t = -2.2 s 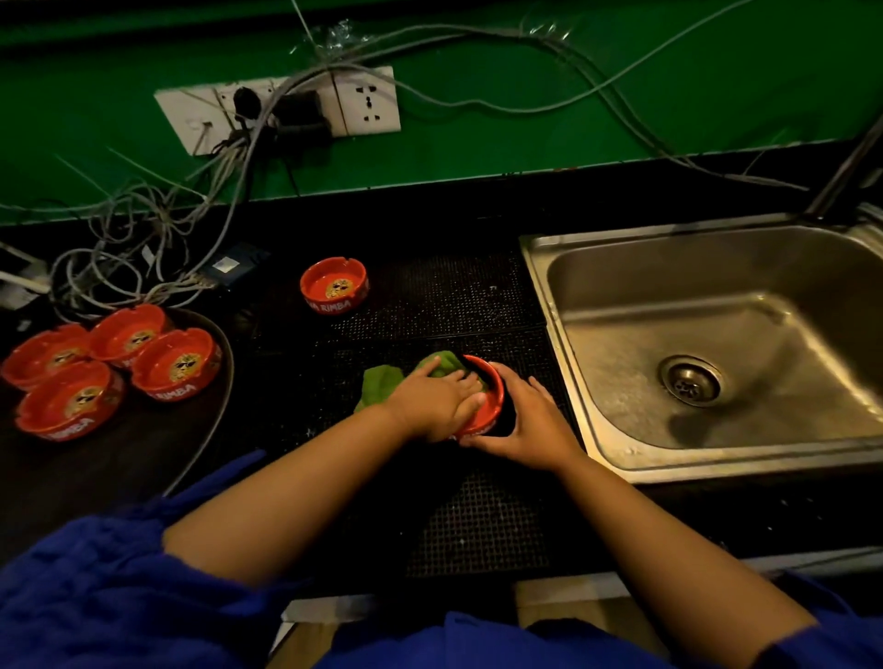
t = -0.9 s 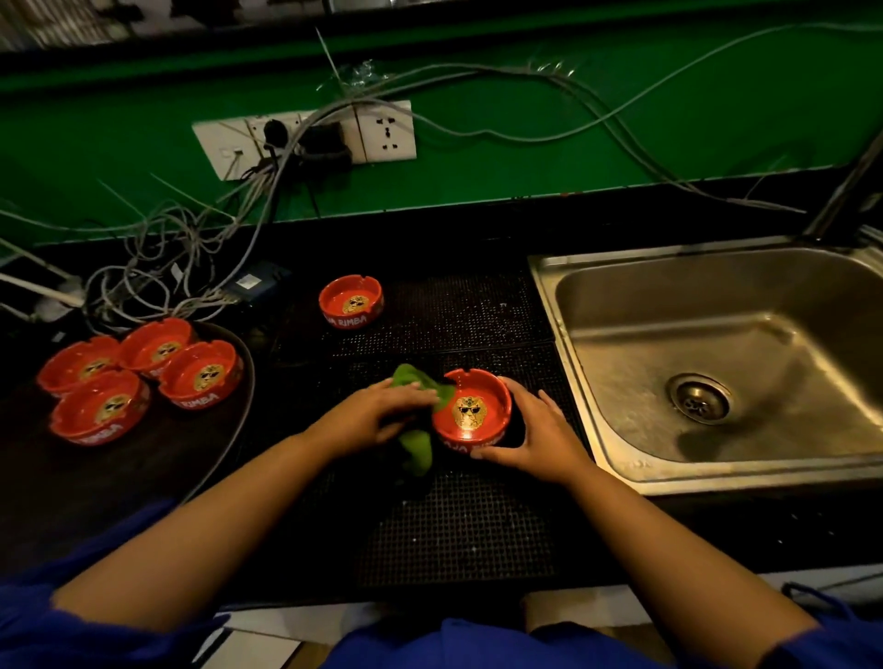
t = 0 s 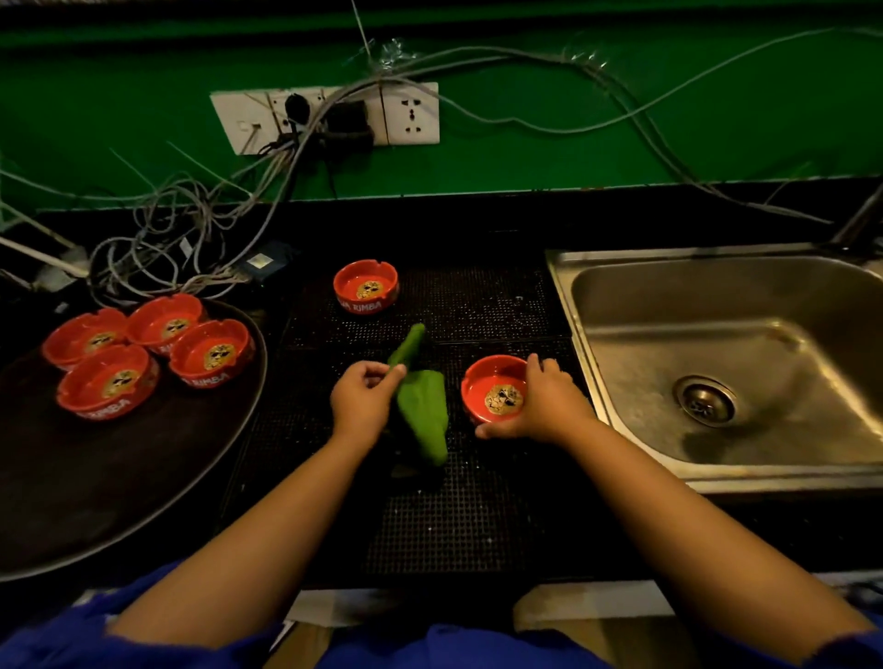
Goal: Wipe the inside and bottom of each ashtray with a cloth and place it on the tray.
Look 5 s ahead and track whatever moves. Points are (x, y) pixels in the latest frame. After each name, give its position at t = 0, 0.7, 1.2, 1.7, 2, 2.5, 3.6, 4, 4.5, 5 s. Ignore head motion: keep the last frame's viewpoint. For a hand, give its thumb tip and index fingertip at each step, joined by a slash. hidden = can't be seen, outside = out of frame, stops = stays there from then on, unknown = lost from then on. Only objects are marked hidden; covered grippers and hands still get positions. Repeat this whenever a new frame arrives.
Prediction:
green cloth: (422, 400) (441, 396) (468, 396) (477, 400) (448, 395) (469, 402) (460, 415) (464, 393) (465, 419) (458, 421)
left hand: (400, 366)/(391, 372) (482, 406)/(481, 392) (498, 419)/(494, 394) (525, 394)/(514, 396) (533, 407)/(523, 371) (505, 410)/(522, 385) (498, 411)/(516, 410) (506, 400)/(509, 368) (503, 420)/(517, 412) (486, 401)/(497, 390)
right hand: (477, 435)/(535, 348) (505, 447)/(532, 365) (507, 445)/(530, 365) (518, 440)/(531, 365) (520, 435)/(534, 364) (513, 438)/(535, 363) (513, 433)/(533, 361) stops

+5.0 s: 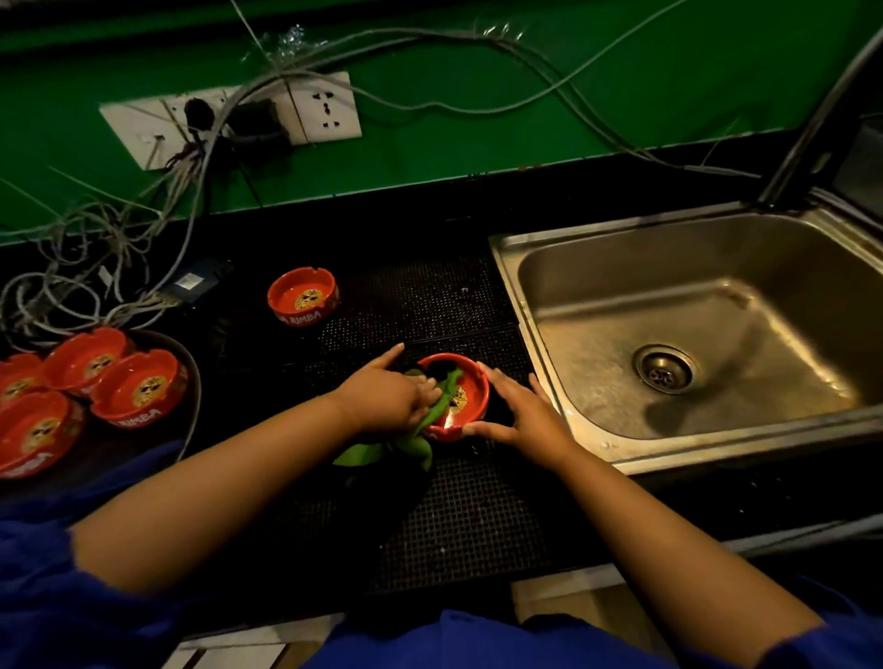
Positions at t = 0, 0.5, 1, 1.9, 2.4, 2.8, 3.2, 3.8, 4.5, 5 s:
green cloth: (404, 429) (402, 437) (399, 425) (277, 404) (257, 404) (312, 398) (366, 402) (393, 404) (383, 398) (389, 413)
red ashtray: (450, 396) (449, 397) (449, 396) (423, 396) (377, 365) (435, 405) (447, 410) (451, 409) (448, 408) (437, 402)
left hand: (429, 405)/(443, 390) (435, 411)/(451, 406) (446, 400)/(438, 399) (253, 375)/(279, 367) (262, 378)/(284, 370) (356, 356)/(364, 348) (445, 422)/(457, 381) (419, 424)/(433, 379) (446, 399)/(453, 361) (461, 427)/(472, 396)
right hand: (461, 429)/(476, 357) (458, 430)/(475, 358) (463, 430)/(475, 359) (426, 447)/(404, 348) (365, 393)/(423, 329) (436, 460)/(478, 368) (461, 441)/(479, 366) (466, 442)/(480, 367) (465, 444)/(480, 367) (465, 429)/(477, 373)

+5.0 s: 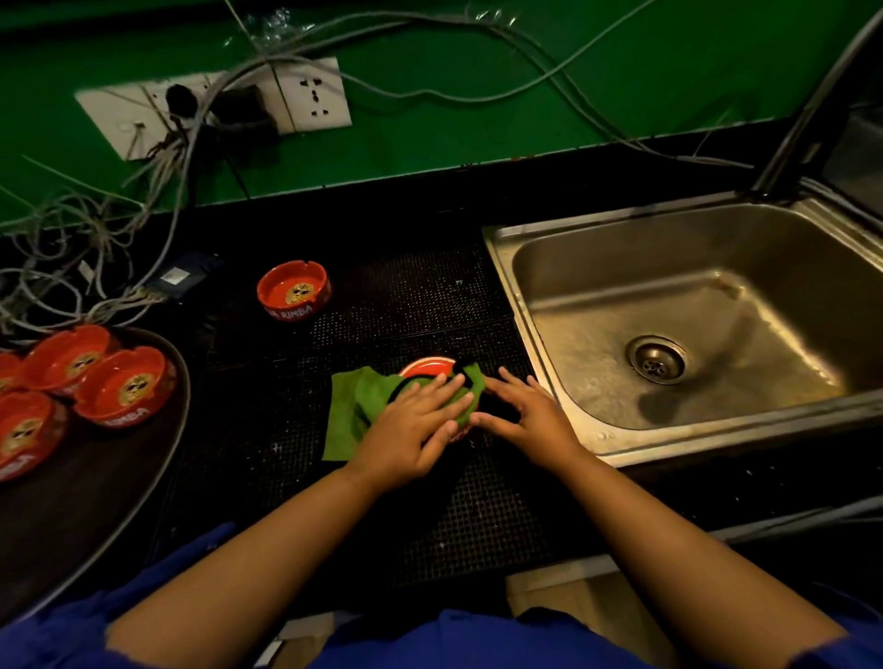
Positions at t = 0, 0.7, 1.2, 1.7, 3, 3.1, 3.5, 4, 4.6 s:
green cloth: (386, 408) (386, 407) (375, 403) (369, 400) (344, 416) stops
red ashtray: (435, 396) (432, 397) (436, 403) (429, 404) (432, 399) (446, 407) (452, 407) (467, 408) (137, 454)
left hand: (459, 421)/(469, 389) (450, 424)/(463, 394) (445, 405)/(447, 378) (406, 413)/(418, 389) (325, 418)/(343, 379) (332, 412)/(343, 379) (436, 434)/(413, 330) (480, 456)/(458, 351) (166, 493)/(109, 407)
right hand: (462, 423)/(473, 366) (466, 422)/(471, 369) (465, 423)/(470, 373) (466, 423)/(467, 377) (426, 446)/(481, 359) (439, 459)/(490, 372) (491, 424)/(527, 351) (534, 413)/(556, 363) (233, 396)/(246, 338)

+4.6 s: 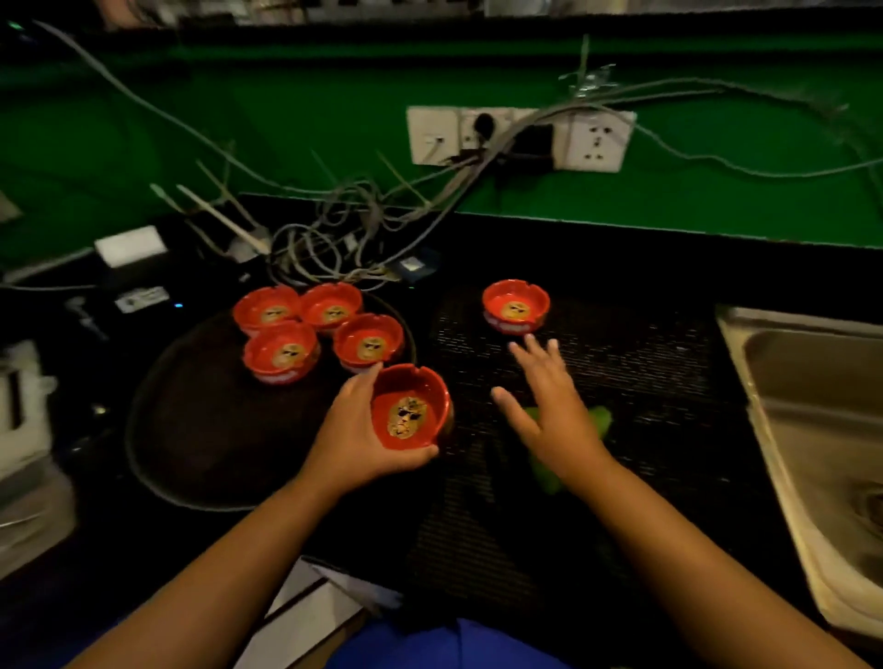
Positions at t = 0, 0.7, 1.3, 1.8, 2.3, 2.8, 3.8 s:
green cloth: (568, 448) (568, 448) (568, 448) (568, 448) (568, 448) (568, 448) (602, 449)
red ashtray: (408, 410) (218, 420) (221, 353) stops
red ashtray: (516, 306) (516, 306) (516, 306) (516, 306) (511, 302) (623, 365) (707, 476)
left hand: (439, 455)/(397, 362) (252, 421)/(164, 386) (236, 337)/(175, 322) (269, 324)/(245, 295) (399, 372)/(381, 328) (544, 443)/(524, 384) (690, 477)/(690, 428)
right hand: (491, 390)/(508, 342) (312, 392)/(335, 344) (312, 390)/(333, 345) (336, 361)/(363, 325) (481, 321)/(540, 277) (594, 393)/(653, 328) (702, 531)/(743, 432)

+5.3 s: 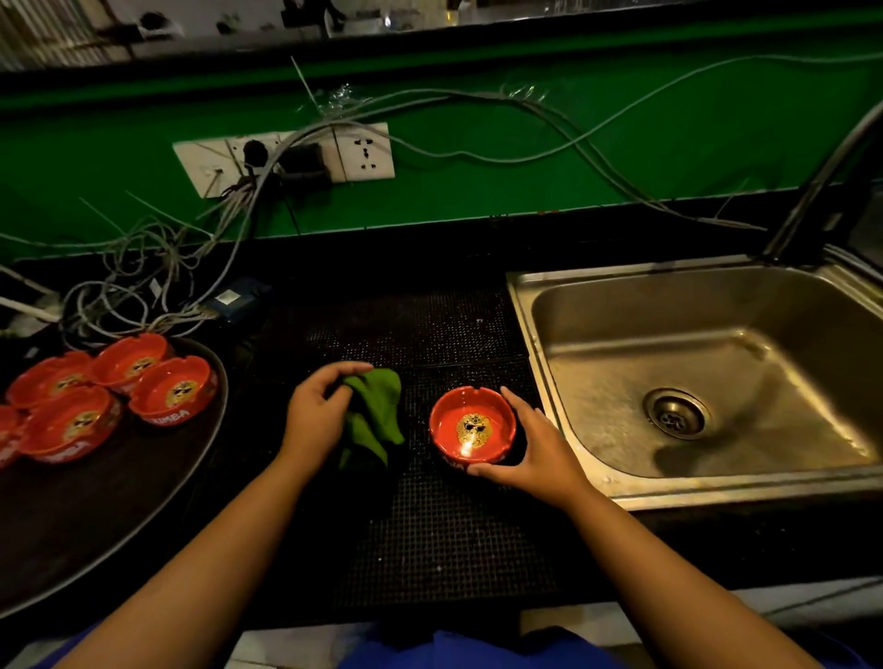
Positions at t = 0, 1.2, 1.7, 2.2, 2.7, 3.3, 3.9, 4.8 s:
green cloth: (371, 412) (434, 408) (445, 406) (437, 408) (455, 406) (452, 411) (454, 398) (450, 416)
left hand: (350, 387)/(370, 364) (488, 435)/(502, 411) (472, 441)/(495, 426) (487, 436)/(500, 409) (465, 435)/(476, 426) (468, 446)/(484, 439) (466, 425)/(463, 416) (462, 420)/(449, 433)
right hand: (468, 472)/(501, 383) (474, 467)/(497, 390) (503, 431)/(502, 390) (507, 425)/(499, 393) (508, 417)/(493, 390) stops

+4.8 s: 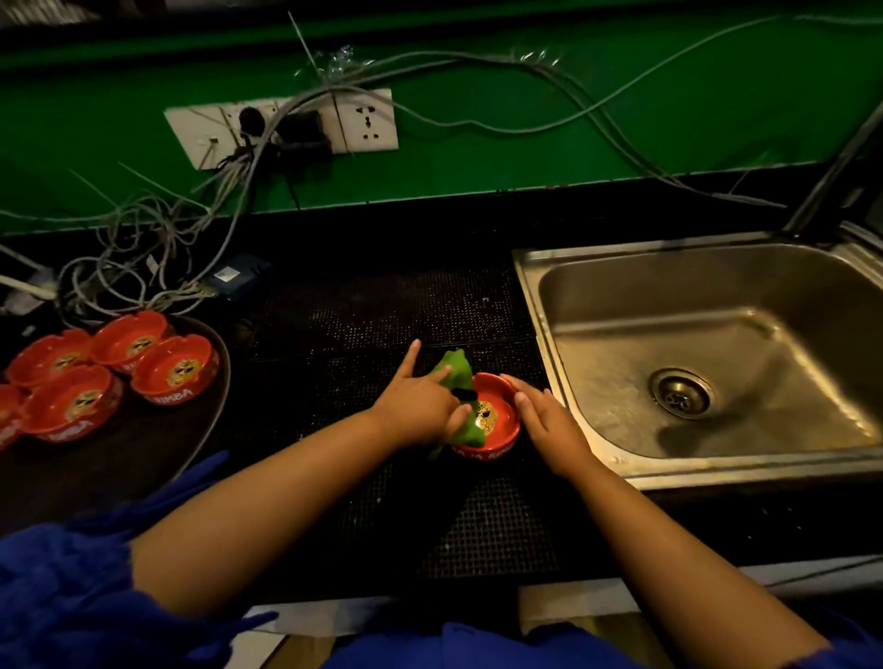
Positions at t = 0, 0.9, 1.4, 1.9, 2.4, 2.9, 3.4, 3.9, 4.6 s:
green cloth: (457, 396) (315, 384) (309, 396) (386, 391) (413, 390) (420, 388) (414, 394) (372, 392) (380, 377)
red ashtray: (483, 415) (469, 415) (427, 384) (456, 415) stops
left hand: (470, 400)/(455, 413) (271, 343)/(313, 348) (268, 347)/(295, 348) (441, 380)/(447, 363) (432, 424)/(455, 393) (449, 416)/(460, 386) (441, 425)/(446, 392) (354, 372)/(376, 371) (396, 410)/(402, 374)
right hand: (516, 395)/(497, 375) (446, 465)/(448, 366) (393, 414)/(453, 342) (446, 465)/(486, 377) (446, 462)/(481, 378) (446, 461)/(482, 381) (445, 461)/(483, 382) (446, 460)/(484, 380) (423, 449)/(484, 370)

